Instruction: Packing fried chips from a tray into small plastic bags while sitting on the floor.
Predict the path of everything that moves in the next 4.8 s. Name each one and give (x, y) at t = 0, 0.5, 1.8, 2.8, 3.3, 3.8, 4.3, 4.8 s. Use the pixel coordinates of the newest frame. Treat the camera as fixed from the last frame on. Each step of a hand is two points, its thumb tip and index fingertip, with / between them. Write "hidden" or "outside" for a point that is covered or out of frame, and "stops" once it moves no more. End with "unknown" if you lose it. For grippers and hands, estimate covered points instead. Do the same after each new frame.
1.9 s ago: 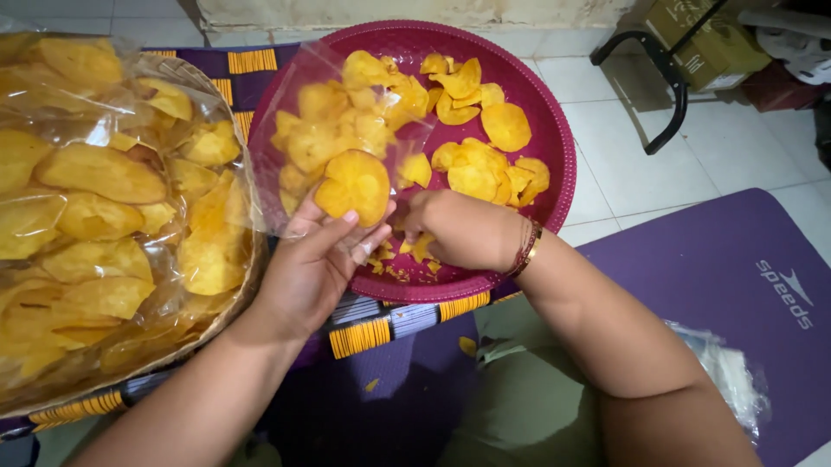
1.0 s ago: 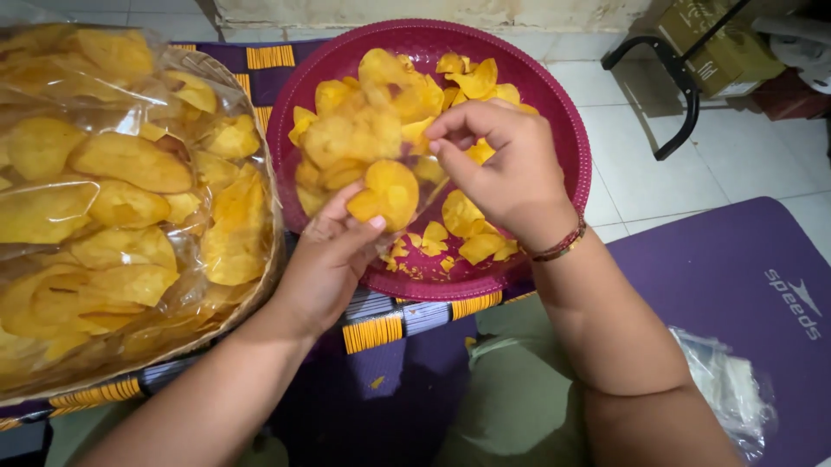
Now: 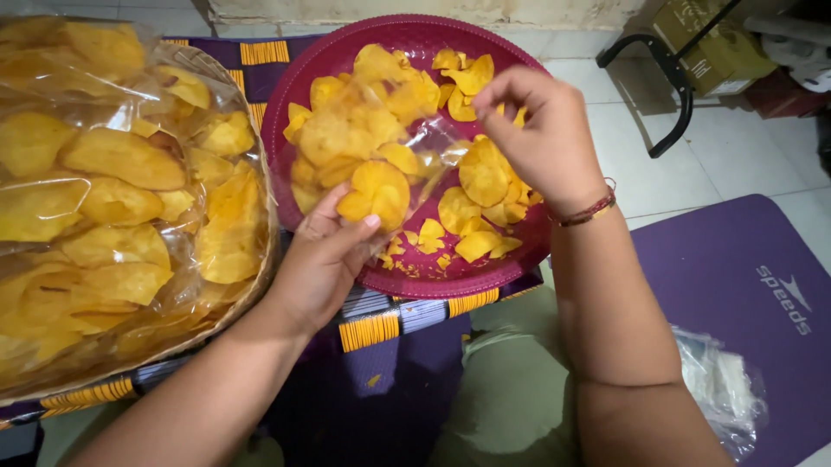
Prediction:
clear plastic bag of chips: (370, 156) (367, 153) (369, 156) (372, 156) (372, 158) (395, 142) stops
small yellow fried chip: hidden hidden hidden (482, 72) (396, 149) (401, 148) (392, 181) (393, 172)
left hand: (374, 222)/(373, 175) (371, 220)/(361, 170) (375, 224)/(368, 175) (371, 225)/(372, 176) (370, 224)/(373, 177) (376, 232)/(370, 170) (381, 240)/(383, 171) (375, 231)/(371, 170)
right hand: (482, 123)/(473, 118) (447, 248)/(442, 237) (438, 171)/(415, 156) (497, 90)/(505, 72) (476, 133)/(470, 125) (456, 132)/(456, 126) (461, 133)/(463, 128) (500, 185)/(516, 147)

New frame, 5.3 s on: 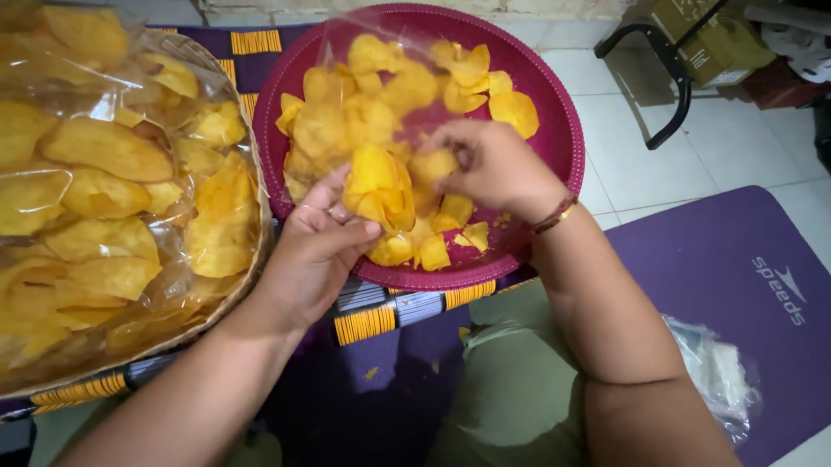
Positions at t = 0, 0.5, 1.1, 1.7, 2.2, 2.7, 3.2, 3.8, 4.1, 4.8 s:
clear plastic bag of chips: (379, 136) (390, 141) (421, 165) (395, 179) (380, 153) stops
round fried chip: (435, 167) (461, 106) (453, 141) (359, 184) (339, 178) stops
left hand: (370, 233)/(365, 164) (366, 222)/(364, 176) (386, 226)/(389, 182) (381, 220)/(389, 228) (361, 207)/(371, 197) (360, 205)/(371, 194) (360, 202)/(373, 186) (357, 205)/(368, 192) stops
right hand: (445, 190)/(429, 158) (489, 117)/(487, 85) (485, 133)/(483, 114) (422, 165)/(421, 158) (461, 228)/(460, 228) (461, 257)/(461, 228) (417, 235)/(433, 232) (470, 214)/(474, 211) (480, 187)/(483, 171) (489, 204)/(486, 209)

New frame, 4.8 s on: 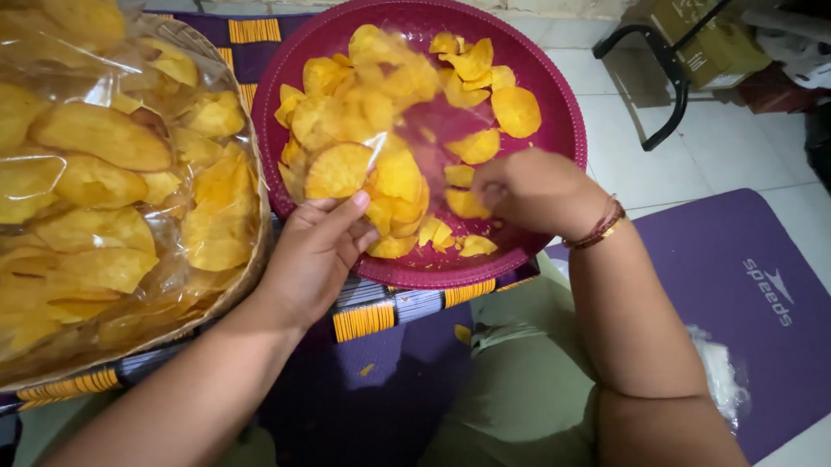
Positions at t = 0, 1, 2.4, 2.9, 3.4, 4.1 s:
left hand: (357, 203)/(367, 188) (358, 198)/(369, 182) (361, 200)/(374, 184) (363, 207)/(378, 210) (359, 205)/(369, 186) (358, 207)/(367, 192)
right hand: (489, 199)/(485, 204) (492, 196)/(482, 198) (438, 228)/(438, 214) (438, 110)/(445, 66) (493, 156)/(478, 156) (473, 202)/(468, 180)

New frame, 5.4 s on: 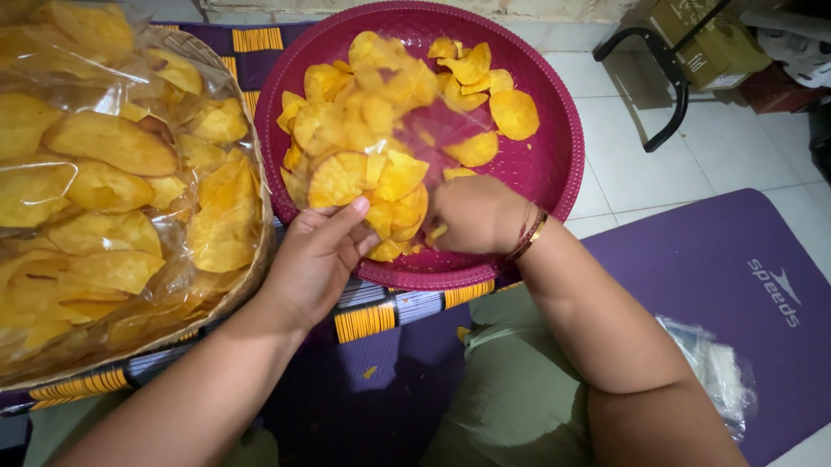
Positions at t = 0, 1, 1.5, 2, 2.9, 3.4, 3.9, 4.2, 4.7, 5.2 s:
clear plastic bag of chips: (378, 153) (391, 157) (388, 153) (386, 155) (400, 165) (399, 165) (378, 151) (419, 162) (413, 189) (422, 214)
round fried chip: (338, 180) (352, 183) (345, 180) (343, 182) (361, 188) (361, 187) (332, 180) (347, 201) (382, 248) (379, 243)
long oval fried chip: (471, 149) (471, 149) (471, 149) (483, 172) (453, 118) (432, 130) (392, 125) (413, 181) (400, 202) (394, 190)
left hand: (361, 205)/(371, 184) (372, 211)/(393, 212) (368, 208)/(378, 191) (367, 209)/(377, 192) (381, 217)/(384, 231) (378, 215)/(390, 211) (357, 209)/(363, 182) (374, 210)/(385, 164) (355, 195)/(382, 169) (334, 191)/(362, 172)
right hand: (441, 245)/(437, 233) (471, 88)/(481, 77) (488, 180)/(469, 147) (501, 182)/(491, 168) (484, 123)/(482, 98) (463, 132)/(463, 116) (461, 145)/(431, 144) (489, 127)/(461, 121) (473, 147)/(447, 144) (479, 158)/(459, 149)

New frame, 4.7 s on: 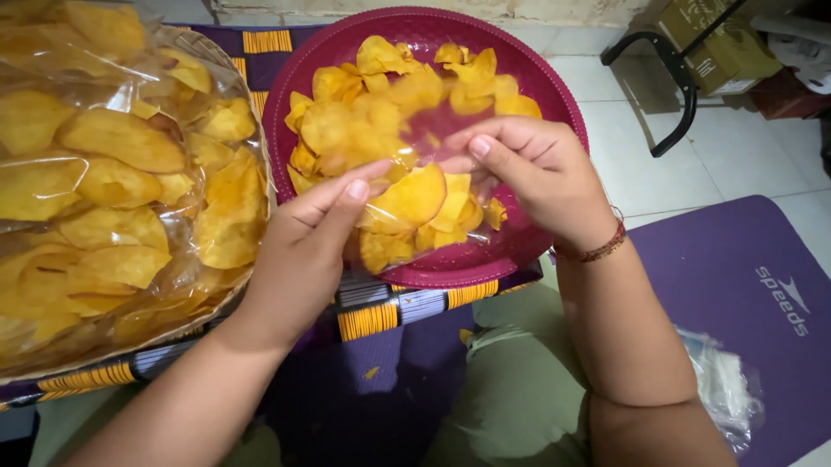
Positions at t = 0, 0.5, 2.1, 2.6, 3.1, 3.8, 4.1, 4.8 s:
clear plastic bag of chips: (418, 188) (427, 213) (275, 3) (180, 11) (104, 17) (107, 23) (93, 20) (94, 27)
left hand: (360, 193)/(388, 168) (341, 188)/(368, 171) (395, 245)/(338, 179) (394, 274)/(371, 182) (403, 279)/(389, 193) (408, 283)/(413, 214) (408, 281)/(420, 221) (406, 286)/(419, 232)
right hand: (478, 148)/(453, 145) (483, 160)/(464, 150) outside unknown

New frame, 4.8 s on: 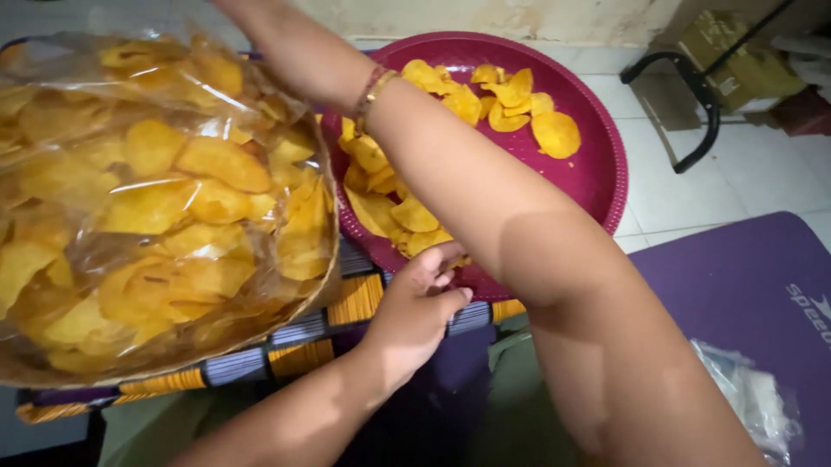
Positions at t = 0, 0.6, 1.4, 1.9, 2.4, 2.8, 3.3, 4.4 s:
left hand: (463, 301)/(474, 250) (467, 297)/(480, 255) (462, 297)/(476, 253) (465, 301)/(479, 256) (466, 302)/(480, 259) (466, 300)/(479, 258) (464, 301)/(477, 255) (469, 249)/(459, 208)
right hand: outside/(210, 1) (668, 313)/(699, 294) (551, 444)/(573, 431) (566, 439)/(583, 431) (577, 427)/(589, 424) (590, 397)/(597, 399) (607, 375)/(614, 375) (689, 213)/(648, 232)

